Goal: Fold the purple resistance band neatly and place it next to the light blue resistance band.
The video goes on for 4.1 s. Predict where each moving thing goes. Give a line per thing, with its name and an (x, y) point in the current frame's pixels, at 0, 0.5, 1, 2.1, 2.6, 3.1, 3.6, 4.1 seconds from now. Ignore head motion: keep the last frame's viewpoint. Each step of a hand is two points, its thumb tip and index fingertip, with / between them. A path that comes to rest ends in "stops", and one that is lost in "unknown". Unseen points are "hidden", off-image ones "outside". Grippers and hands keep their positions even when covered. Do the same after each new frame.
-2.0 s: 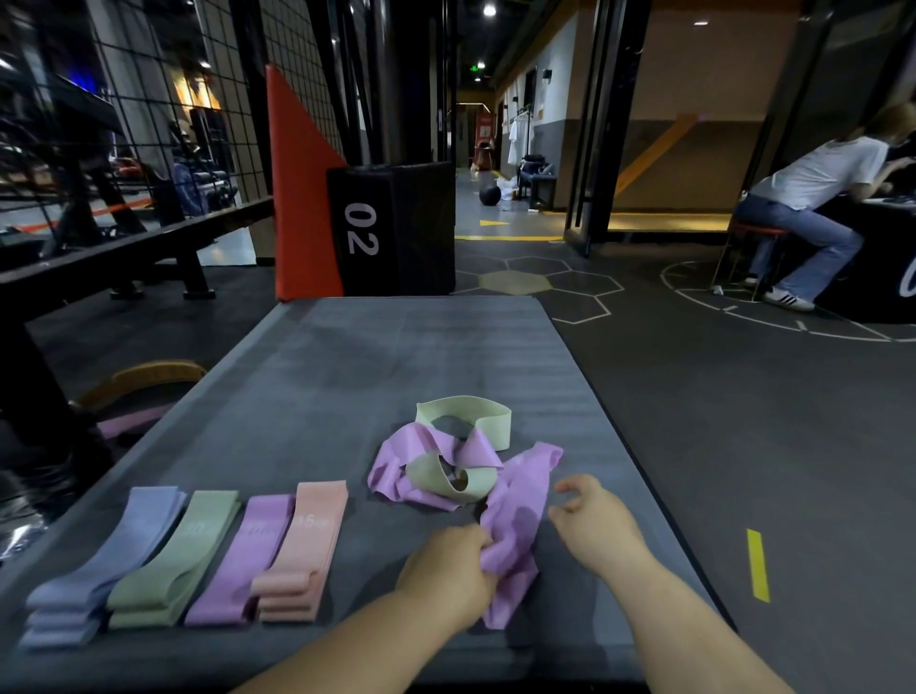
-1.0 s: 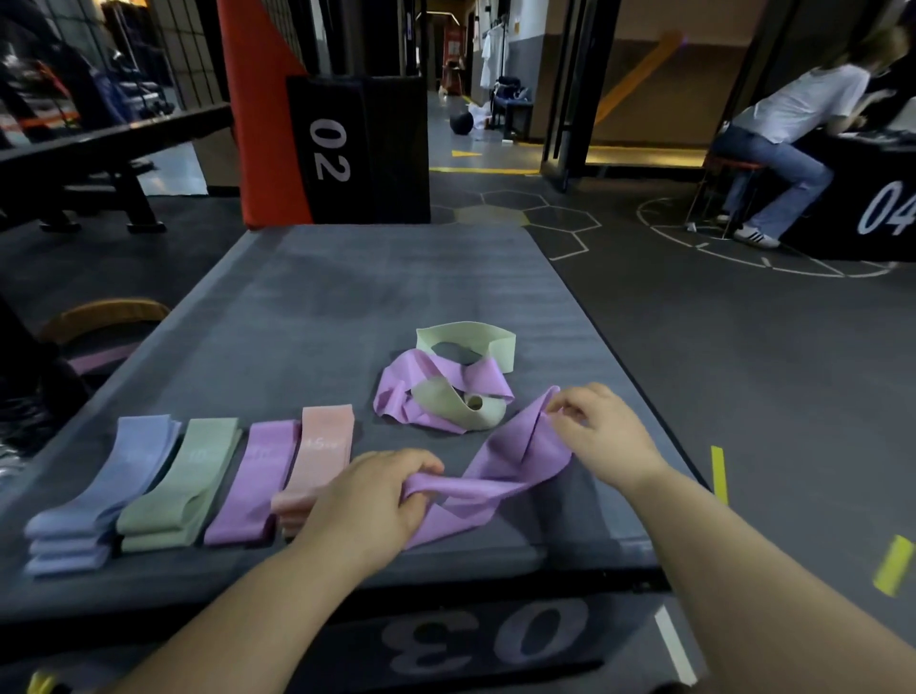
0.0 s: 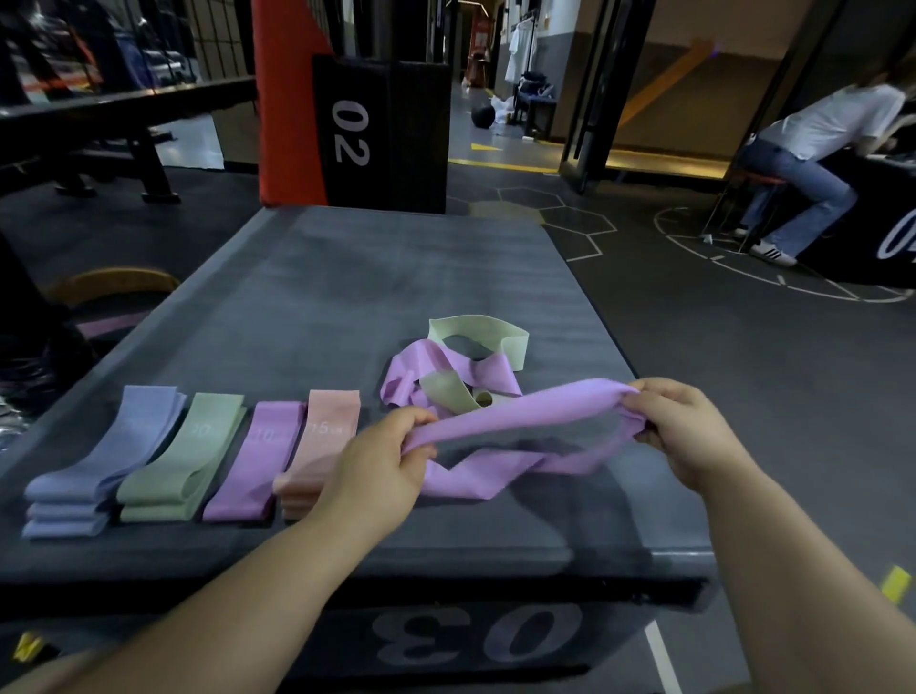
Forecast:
purple resistance band: (527, 418) (555, 420) (540, 445) (551, 469) (559, 450) (543, 480) (546, 479) (524, 458)
left hand: (418, 444)/(439, 420) (442, 422)/(432, 441) (443, 463)/(429, 458) (422, 466)/(431, 461) (424, 460)/(408, 469) (417, 449)/(417, 443) (421, 445)/(422, 455) (398, 444)/(407, 435)
right hand: (617, 399)/(615, 409) (658, 391)/(669, 405) (622, 426)/(655, 459) (668, 436)/(663, 441) (701, 435)/(683, 421) (673, 480)/(646, 465) (646, 464)/(649, 447) (649, 449)/(634, 440)

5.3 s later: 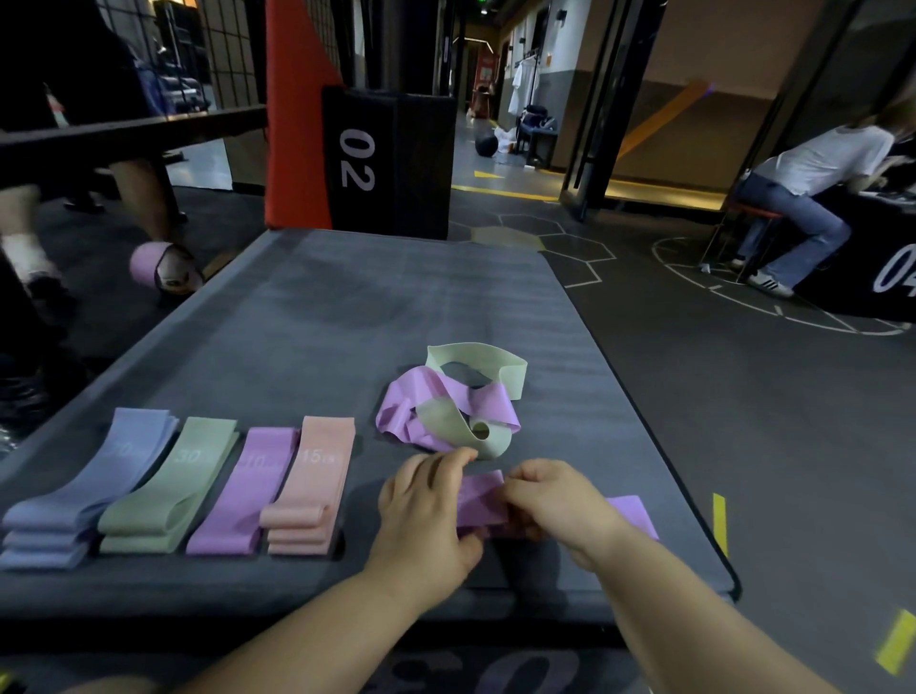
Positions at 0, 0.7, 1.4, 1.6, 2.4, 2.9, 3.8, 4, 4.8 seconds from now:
purple resistance band: (484, 501) (500, 498) (503, 518) (499, 519) (514, 517) (526, 515) (512, 522) (519, 517) (524, 508)
left hand: (483, 526)/(475, 447) (453, 510)/(448, 455) (458, 530)/(448, 474) (472, 538)/(447, 478) (448, 517)/(456, 510) (486, 512)/(507, 482) (483, 537)/(490, 484) (487, 538)/(483, 481) (487, 539)/(468, 530)
right hand: (499, 495)/(506, 502) (551, 474)/(551, 476) (566, 499)/(567, 501) (557, 501)/(562, 494) (566, 490)/(573, 473) (562, 474)/(560, 440) (530, 495)/(542, 450) (552, 481)/(554, 443) (572, 470)/(576, 475)

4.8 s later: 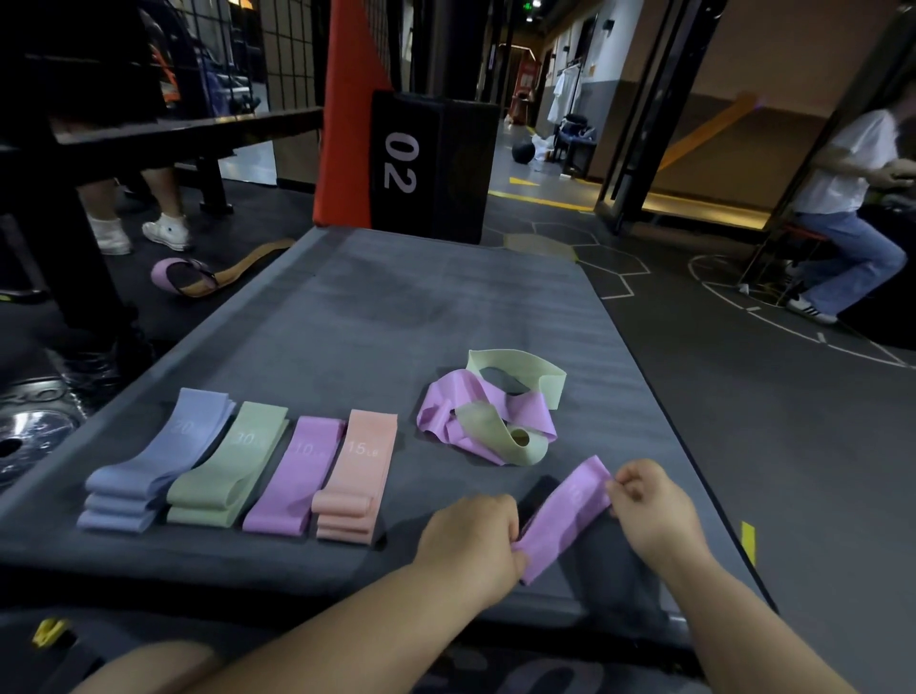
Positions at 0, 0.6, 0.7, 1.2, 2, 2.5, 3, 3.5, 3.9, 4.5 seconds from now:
purple resistance band: (564, 517) (470, 489) (415, 480) (297, 460) stops
purple resistance band: (458, 401) (458, 401) (458, 401) (458, 401) (458, 401) (458, 401) (458, 401) (458, 401) (458, 401) (545, 461)
light green resistance band: (511, 405) (511, 405) (511, 405) (511, 405) (511, 405) (511, 405) (511, 405) (511, 405) (503, 396) (563, 495)
left hand: (526, 544)/(507, 533) (418, 530)/(409, 537) (362, 526)/(345, 535) (248, 490)/(211, 500) (263, 495)/(225, 515) (256, 497)/(278, 482) (281, 542)/(286, 541) (287, 474)/(297, 447) (389, 474)/(397, 481) (509, 474)/(504, 429)
right hand: (611, 484)/(616, 489) (521, 444)/(515, 436) (473, 421)/(463, 416) (335, 394)/(330, 390) (329, 410)/(325, 403) (320, 417)/(312, 391) (284, 448)/(302, 406) (305, 429)/(304, 395) (494, 442)/(501, 412) (616, 544)/(620, 552)

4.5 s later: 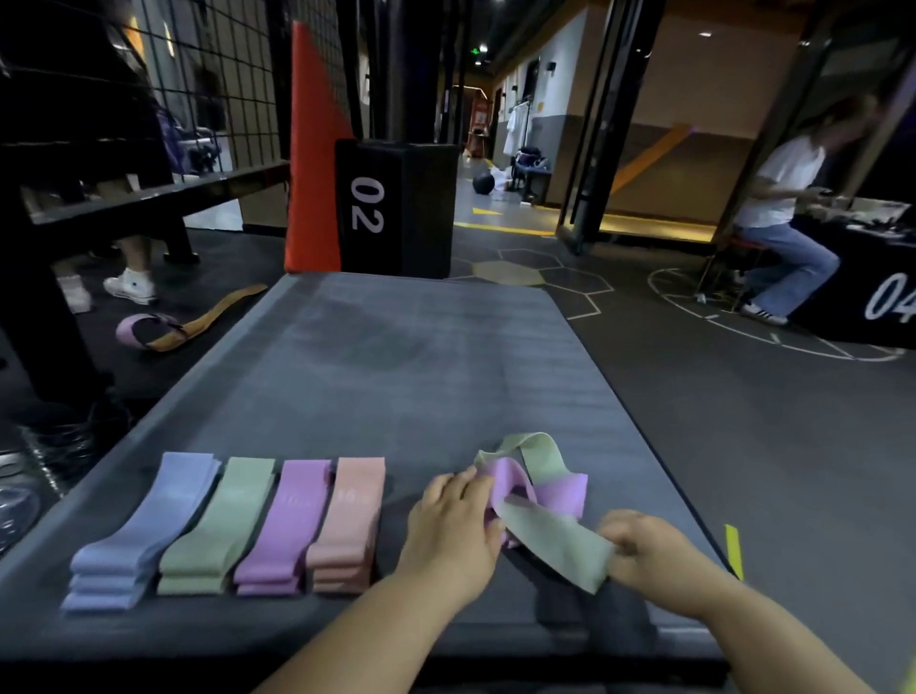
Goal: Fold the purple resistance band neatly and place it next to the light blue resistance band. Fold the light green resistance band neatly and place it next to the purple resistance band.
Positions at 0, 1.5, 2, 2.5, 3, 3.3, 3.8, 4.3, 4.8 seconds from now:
purple resistance band: (532, 489) (523, 531) (544, 517) (536, 528) (521, 535) (537, 532) (536, 537) (570, 535) (572, 537)
light green resistance band: (552, 522) (648, 464) (664, 456) (614, 438) (528, 429) (522, 446) stops
left hand: (499, 508)/(490, 463) (456, 488)/(457, 496) (460, 509)/(459, 509) (458, 517)/(466, 515) (465, 519)/(470, 512) (466, 517)/(470, 508) (462, 519)/(467, 509) (459, 514)/(451, 522) (461, 524)/(459, 531)
right hand: (606, 565)/(611, 573) (703, 446)/(679, 428) (715, 466)/(707, 448) (637, 435)/(637, 422) (532, 449)/(545, 407) (575, 452)/(566, 439) (609, 508)/(610, 509) (661, 484)/(667, 489) (651, 483)/(648, 494)

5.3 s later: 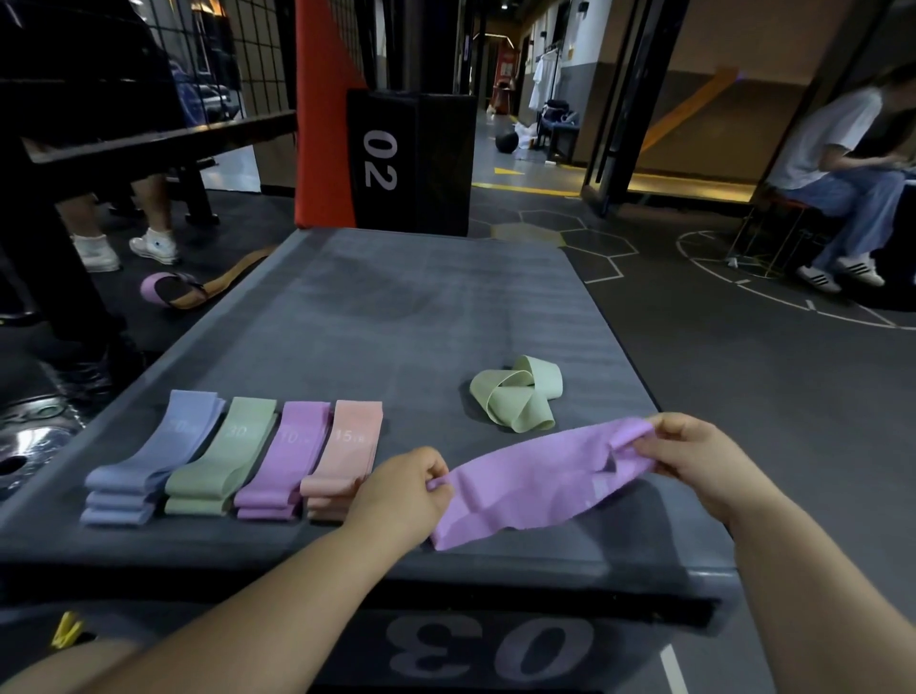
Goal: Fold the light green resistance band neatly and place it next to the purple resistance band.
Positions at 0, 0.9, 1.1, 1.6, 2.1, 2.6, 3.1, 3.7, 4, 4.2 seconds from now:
purple resistance band: (541, 481) (557, 447) (552, 479) (558, 487) (555, 493) (544, 495) (542, 498) (543, 492) (530, 501) (498, 510)
left hand: (444, 476)/(441, 479) (424, 463)/(422, 467) (434, 475)/(425, 471) (449, 500)/(472, 463) (449, 462)/(440, 473) (428, 472)/(420, 459) (430, 466)/(419, 466) (417, 467)/(414, 471) (437, 475)/(436, 465) (462, 468)/(467, 468)
right hand: (636, 450)/(624, 441) (684, 431)/(663, 418) (667, 440)/(653, 430) (654, 507)/(662, 460) (679, 477)/(664, 466) (665, 484)/(662, 457) (642, 460)/(650, 480) (653, 455)/(665, 474) (586, 457)/(593, 454) (499, 505)/(497, 485)

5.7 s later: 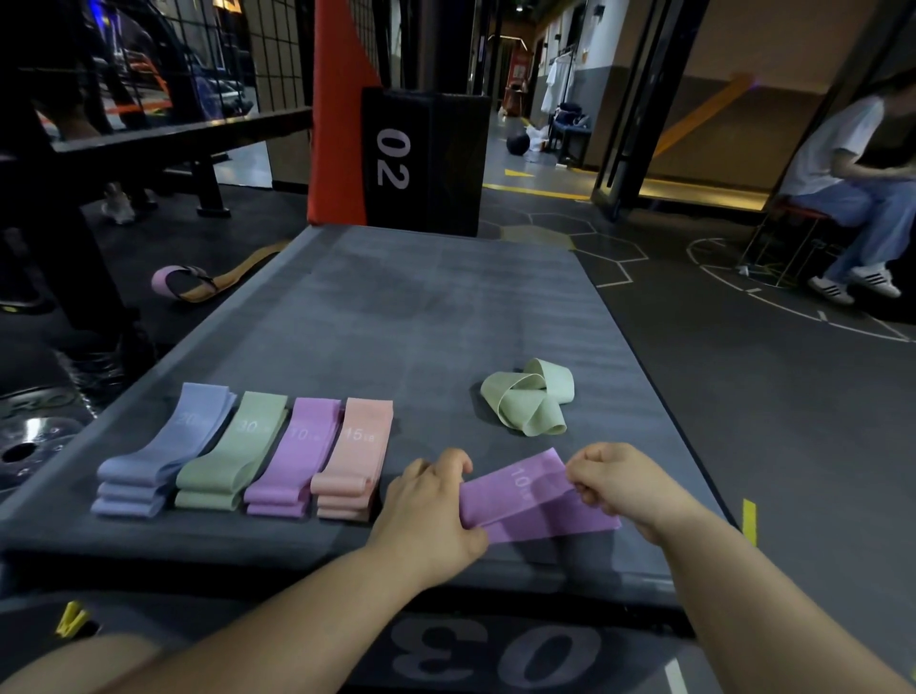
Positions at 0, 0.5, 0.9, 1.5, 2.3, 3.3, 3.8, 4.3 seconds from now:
left hand: (483, 516)/(470, 460) (483, 518)/(476, 469) (501, 535)/(477, 478) (463, 491)/(463, 489) (500, 498)/(511, 458) (500, 507)/(488, 474) (487, 497)/(474, 484) (487, 503)/(483, 481)
right hand: (574, 478)/(570, 486) (602, 497)/(613, 510) (599, 515)/(598, 528) (586, 503)/(589, 507) (570, 465)/(565, 430) (591, 462)/(592, 436) (594, 476)/(588, 481) (589, 447)/(589, 451)

